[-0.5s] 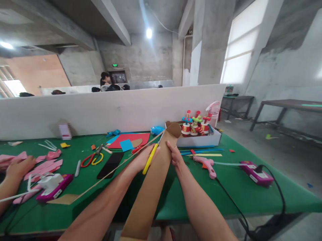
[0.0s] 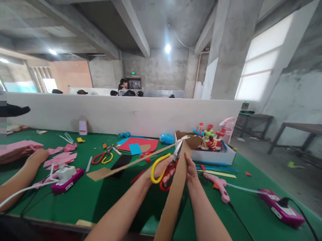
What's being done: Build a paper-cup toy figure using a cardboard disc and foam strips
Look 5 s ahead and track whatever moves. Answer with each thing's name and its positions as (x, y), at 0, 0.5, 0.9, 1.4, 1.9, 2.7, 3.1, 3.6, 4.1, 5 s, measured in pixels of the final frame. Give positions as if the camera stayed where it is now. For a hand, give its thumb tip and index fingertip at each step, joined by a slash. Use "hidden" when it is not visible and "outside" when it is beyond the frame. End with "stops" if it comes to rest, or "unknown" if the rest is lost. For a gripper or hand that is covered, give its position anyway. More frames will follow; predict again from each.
long cardboard strip with rounded ends: (175, 193) (178, 197) (180, 194) (179, 193) (180, 192) (181, 195) (172, 192) (168, 193) (164, 185) (162, 187)
large cardboard sheet: (136, 161) (139, 162) (139, 159) (143, 159) (143, 158) (143, 157) (143, 157) (143, 157) (140, 162) (140, 123)
scissors with red and yellow handles: (170, 161) (173, 161) (170, 160) (171, 156) (170, 156) (175, 158) (176, 154) hidden hidden hidden
left hand: (175, 154)/(172, 174) (177, 156)/(174, 170) (174, 154)/(175, 166) (181, 157)/(174, 167) (179, 159)/(172, 164) (180, 153)/(180, 164) (180, 162)/(175, 155) (160, 157)/(162, 155) (117, 165)/(108, 172) (119, 124)/(118, 126)
right hand: (182, 152)/(179, 154) (183, 154)/(180, 154) (183, 153)/(180, 155) (181, 153)/(179, 154) (181, 154)/(178, 154) (186, 152)/(181, 157) (185, 149)/(181, 152) (184, 150)/(180, 151) (187, 149)/(184, 150) (183, 151)/(180, 152)

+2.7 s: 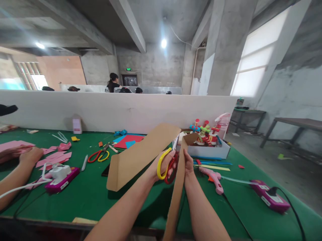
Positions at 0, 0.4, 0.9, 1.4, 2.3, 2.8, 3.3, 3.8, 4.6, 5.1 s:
long cardboard strip with rounded ends: (177, 189) (168, 187) (164, 187) (161, 181) (160, 180) (162, 176) (160, 181) (163, 188) (164, 185) (159, 181)
large cardboard sheet: (142, 155) (142, 155) (142, 155) (137, 159) (137, 120) (138, 122) (138, 124) stops
scissors with red and yellow handles: (171, 154) (169, 151) hidden hidden hidden hidden hidden hidden hidden (155, 154)
left hand: (176, 149)/(176, 159) (177, 158)/(172, 151) (156, 154)/(158, 151) (113, 163)/(104, 170) (114, 122)/(114, 124) unknown
right hand: (182, 148)/(177, 153) (182, 145)/(178, 148) (180, 146)/(177, 147) (183, 144)/(180, 146) (180, 147)/(176, 148) (179, 147)/(175, 147) (177, 146)/(174, 147) (177, 147)/(174, 150) (178, 146)/(174, 147) (179, 144)/(174, 143)

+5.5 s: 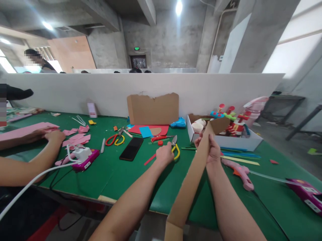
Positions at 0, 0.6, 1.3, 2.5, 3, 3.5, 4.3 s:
long cardboard strip with rounded ends: (192, 179) (185, 175) (183, 175) (172, 187) stops
scissors with red and yellow handles: (174, 147) (183, 149) stops
short green strip: hidden hidden hidden (175, 132) (176, 136) (178, 139) (173, 146)
left hand: (171, 153)/(171, 148) (157, 140)/(159, 137) (157, 142)/(158, 143) (164, 135)/(164, 136) (168, 139)/(168, 141) (172, 146)/(169, 147) (177, 143)/(175, 146)
right hand: (209, 133)/(204, 132) (203, 135)/(199, 136) (201, 136)/(197, 137) (186, 138)/(189, 134) (190, 135)/(185, 133) (188, 137)/(185, 133) (179, 142)/(176, 143)

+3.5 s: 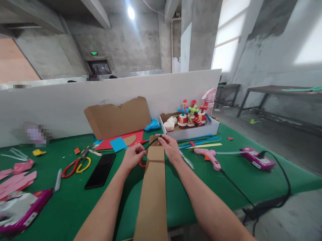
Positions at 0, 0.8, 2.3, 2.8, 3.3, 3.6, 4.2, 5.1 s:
short green strip: (151, 143) (146, 152) (148, 147) (150, 147) (153, 148) (152, 151) (152, 148) (159, 153)
left hand: (146, 151)/(144, 153) (149, 148)/(149, 150) (149, 147)/(148, 151) (151, 147)/(149, 152) (153, 150)/(153, 154) (154, 151)/(152, 156) (154, 154)/(152, 159) (157, 159)/(158, 164)
right hand: (158, 137)/(155, 135) (150, 146)/(149, 147) (149, 148)/(150, 146) (149, 147)/(150, 148) (153, 142)/(156, 145) (149, 146)/(155, 151) (156, 141)/(156, 143) (188, 148)/(185, 148)

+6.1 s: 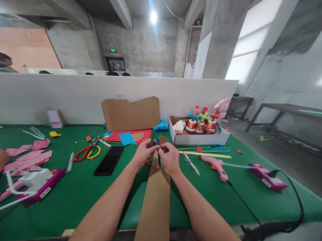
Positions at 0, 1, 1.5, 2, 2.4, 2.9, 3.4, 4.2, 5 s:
long cardboard strip with rounded ends: (156, 195) (156, 195) (156, 195) (156, 195) (156, 195) (156, 194) (150, 197) (150, 195) hidden
short green strip: (154, 143) (154, 144) (156, 144) (152, 144) (146, 134) (140, 147) (131, 156) stops
short blue strip: (159, 153) (157, 159) (156, 159) (152, 162) (154, 155) (133, 167) hidden hidden hidden
left hand: (161, 146)/(157, 144) (159, 145)/(158, 146) (155, 140)/(158, 144) (159, 145)/(154, 147) (154, 140)/(153, 144) (141, 149)/(140, 149) (154, 150)/(156, 150) (147, 147)/(144, 146) (146, 152)/(153, 150)
right hand: (159, 147)/(160, 150) (159, 146)/(162, 151) (159, 146)/(161, 151) (155, 150)/(156, 153) (159, 146)/(159, 150) (169, 152)/(170, 150) (159, 154)/(162, 155) (158, 152)/(162, 153) unknown

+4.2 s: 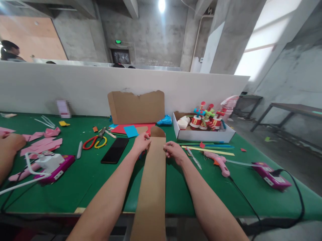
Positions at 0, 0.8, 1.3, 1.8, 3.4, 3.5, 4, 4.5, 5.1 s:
long cardboard strip with rounded ends: (153, 185) hidden hidden (193, 171) (190, 170) (187, 168) (168, 181) (150, 147) (178, 174)
small red round cap: hidden hidden (166, 136) (174, 135) stops
left hand: (151, 140)/(149, 139) (150, 145)/(157, 144) (165, 140)/(166, 137) (153, 134)/(152, 132) (167, 138)/(166, 142) (168, 136)/(170, 144) (158, 135)/(157, 136) (125, 124)/(125, 122) (143, 166)/(143, 164)

